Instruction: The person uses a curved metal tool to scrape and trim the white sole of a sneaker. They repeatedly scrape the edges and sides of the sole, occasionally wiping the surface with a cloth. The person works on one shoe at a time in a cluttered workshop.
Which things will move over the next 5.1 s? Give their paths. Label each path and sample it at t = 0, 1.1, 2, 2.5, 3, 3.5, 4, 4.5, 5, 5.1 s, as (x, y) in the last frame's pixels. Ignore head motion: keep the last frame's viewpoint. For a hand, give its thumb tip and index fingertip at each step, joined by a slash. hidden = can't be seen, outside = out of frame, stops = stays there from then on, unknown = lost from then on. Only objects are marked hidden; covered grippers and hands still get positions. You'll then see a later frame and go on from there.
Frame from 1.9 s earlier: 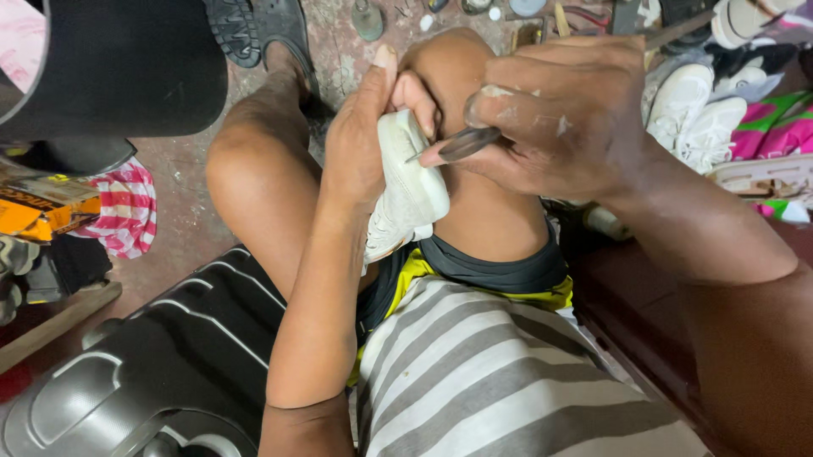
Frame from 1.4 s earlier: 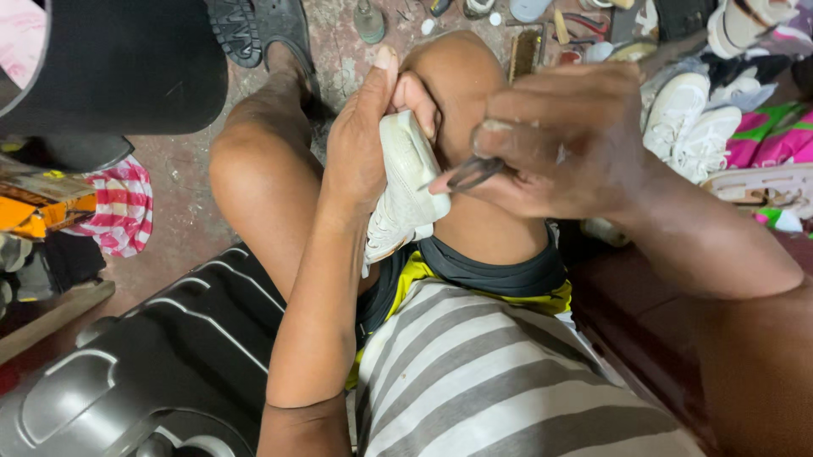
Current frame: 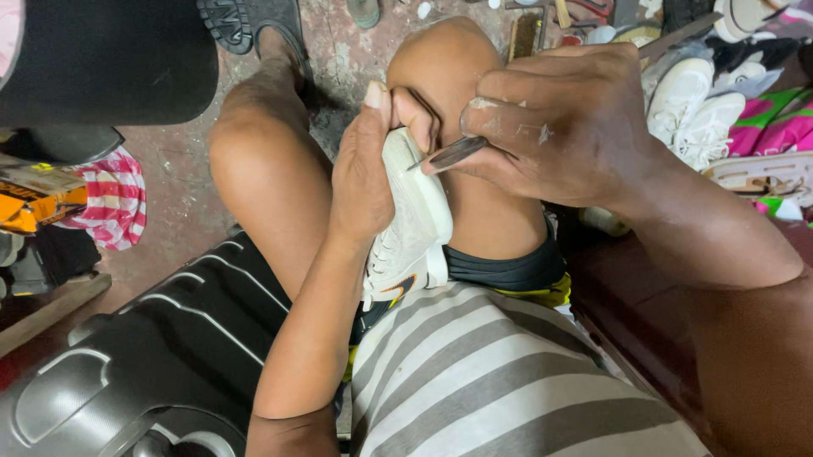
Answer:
curved metal scraping tool with ring handle: (462, 150) (471, 167) (487, 189) (475, 174) (475, 211) (466, 205) (466, 145) (465, 146) (464, 147) (470, 160)
left hand: (367, 94)/(418, 148) (364, 87)/(417, 143) (368, 86)/(420, 141) (361, 79)/(415, 135) (356, 78)/(407, 133) (341, 73)/(397, 134) (360, 90)/(412, 141) (367, 92)/(418, 146) stops
right hand: (443, 179)/(484, 125) (449, 195)/(497, 146) (460, 205)/(502, 164) (451, 194)/(490, 152) (448, 222)/(491, 188) (449, 216)/(489, 187) (437, 184)/(493, 144) (446, 183)/(489, 135) (442, 184)/(490, 134) (434, 195)/(488, 140)

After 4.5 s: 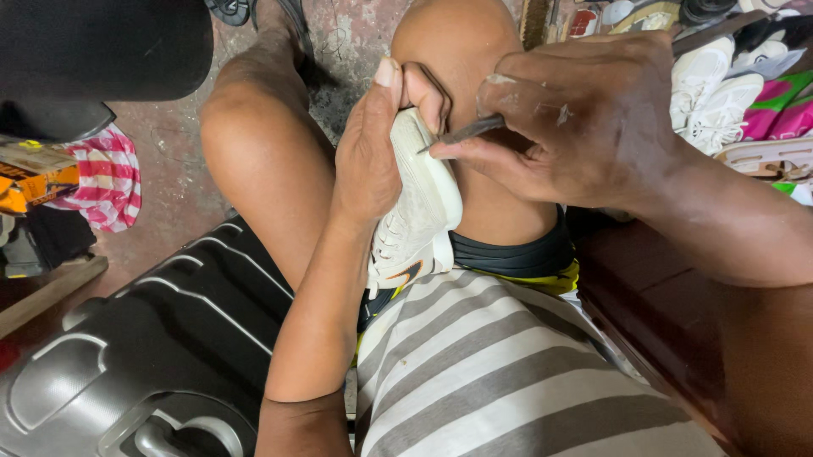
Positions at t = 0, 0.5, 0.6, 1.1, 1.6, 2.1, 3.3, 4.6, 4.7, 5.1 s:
white sneaker with black-orange and pink swooshes: (415, 203) (419, 201) (418, 202) (421, 201) (420, 202) (415, 196) (404, 218) (404, 216) stops
curved metal scraping tool with ring handle: (478, 128) (478, 129) (485, 143) (478, 122) (485, 149) (482, 160) (452, 175) (431, 162) (432, 163) (434, 187)
left hand: (376, 67)/(426, 129) (381, 61)/(427, 130) (383, 66)/(429, 129) (386, 66)/(430, 131) (385, 63)/(432, 123) (370, 52)/(422, 119) (341, 71)/(400, 122) (338, 62)/(399, 115) stops
right hand: (456, 167)/(504, 117) (452, 168)/(506, 116) (444, 180)/(505, 121) (459, 171)/(510, 121) (448, 182)/(506, 127) (455, 184)/(511, 141) (427, 194)/(476, 154) (429, 172)/(453, 133) (426, 173)/(457, 135) (437, 201)/(446, 159)

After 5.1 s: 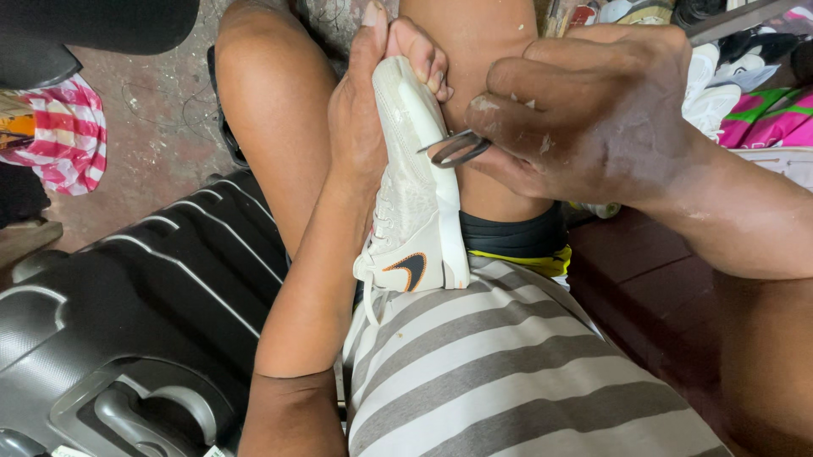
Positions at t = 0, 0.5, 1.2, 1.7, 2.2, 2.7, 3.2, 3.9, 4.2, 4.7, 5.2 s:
white sneaker with black-orange and pink swooshes: (412, 182) (411, 176) (405, 176) (407, 181) (402, 174) (392, 180) (394, 178) (390, 174) (380, 177) (375, 177) (371, 183)
curved metal scraping tool with ring handle: (462, 147) (473, 172) (484, 181) (474, 149) (482, 178) (566, 63) hidden hidden hidden (622, 54) (574, 167)
left hand: (362, 8)/(418, 75) (358, 14)/(418, 64) (354, 9)/(397, 66) (355, 12)/(407, 72) (345, 13)/(396, 68) (333, 6)/(375, 73) (310, 21)/(358, 67) (300, 18)/(355, 63) (285, 17)/(340, 64) (273, 2)/(331, 53) (306, 44)/(329, 45)
right hand: (462, 164)/(481, 116) (455, 177)/(496, 147) (462, 208)/(499, 165) (451, 174)/(496, 123) (464, 200)/(507, 161) (552, 76)/(554, 87) (541, 158)/(544, 156) (544, 172)/(546, 173) (577, 184)/(578, 185) (624, 51)/(602, 86) (539, 127)/(555, 154)

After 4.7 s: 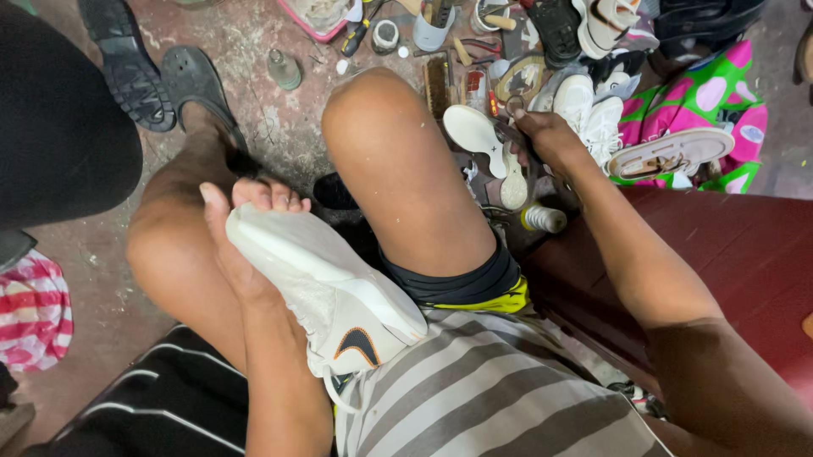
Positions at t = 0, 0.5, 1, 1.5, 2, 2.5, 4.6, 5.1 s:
white sneaker with black-orange and pink swooshes: (330, 292) (344, 290) (178, 125) outside outside outside stops
curved metal scraping tool with ring handle: (516, 112) (513, 206) (488, 191) (466, 178) hidden hidden hidden hidden
left hand: (197, 187)/(259, 210) (233, 219)/(256, 202) outside outside outside (205, 10)/(211, 32) (128, 163)/(106, 155) (160, 192)/(121, 167)
right hand: (516, 110)/(510, 139) (471, 181)/(494, 198) (470, 191)/(465, 200) (458, 189)/(459, 202) (467, 192)/(473, 203) (463, 185)/(476, 191) (578, 53)/(600, 51) unknown

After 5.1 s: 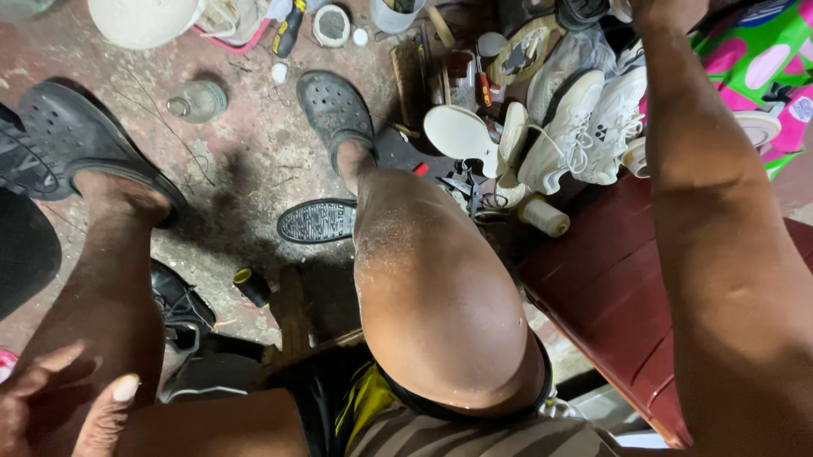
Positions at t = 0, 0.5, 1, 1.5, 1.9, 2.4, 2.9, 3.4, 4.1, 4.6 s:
white sneaker with black-orange swoosh: hidden hidden (282, 389) outside (261, 331) (303, 270) (309, 237) (306, 238) (280, 225) (280, 225)
small dirty off-white cloth: (458, 200) (458, 200) (458, 200) (458, 200) (460, 191) (462, 179) (465, 165) (396, 143) (366, 169) (359, 161)
left hand: (118, 380)/(55, 373) (189, 376)/(135, 341) outside/(75, 440) (198, 391)/(78, 381) (254, 311)/(167, 282) (248, 263)/(242, 213) (301, 226)/(282, 202) (297, 224)/(276, 213) (345, 168)/(345, 159) (312, 180)/(294, 173)

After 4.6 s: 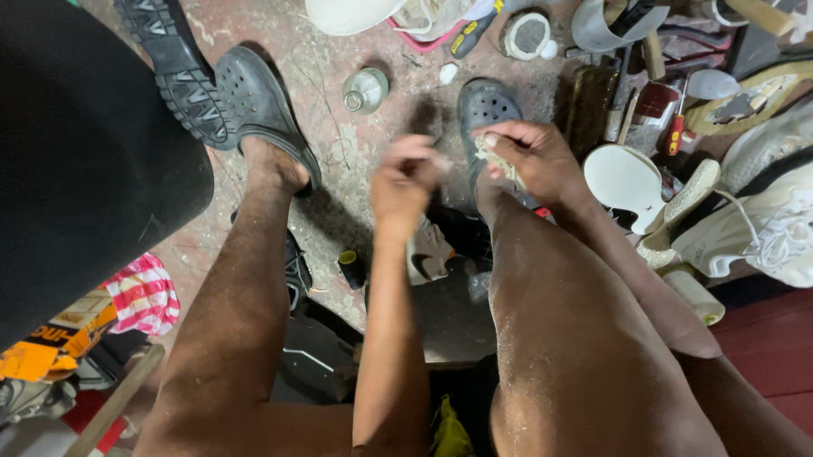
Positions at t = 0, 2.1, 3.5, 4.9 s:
white sneaker with black-orange swoosh: (428, 248) (428, 248) (428, 248) outside
small dirty off-white cloth: (498, 160) hidden (585, 146) outside
small clear glass bottle: (365, 90) (502, 139) (373, 93) hidden
left hand: (440, 167)/(425, 155) (367, 168)/(318, 125) (395, 115)/(343, 64) outside
right hand: (483, 140)/(470, 135) (406, 65)/(402, 54) (591, 116)/(580, 113) outside

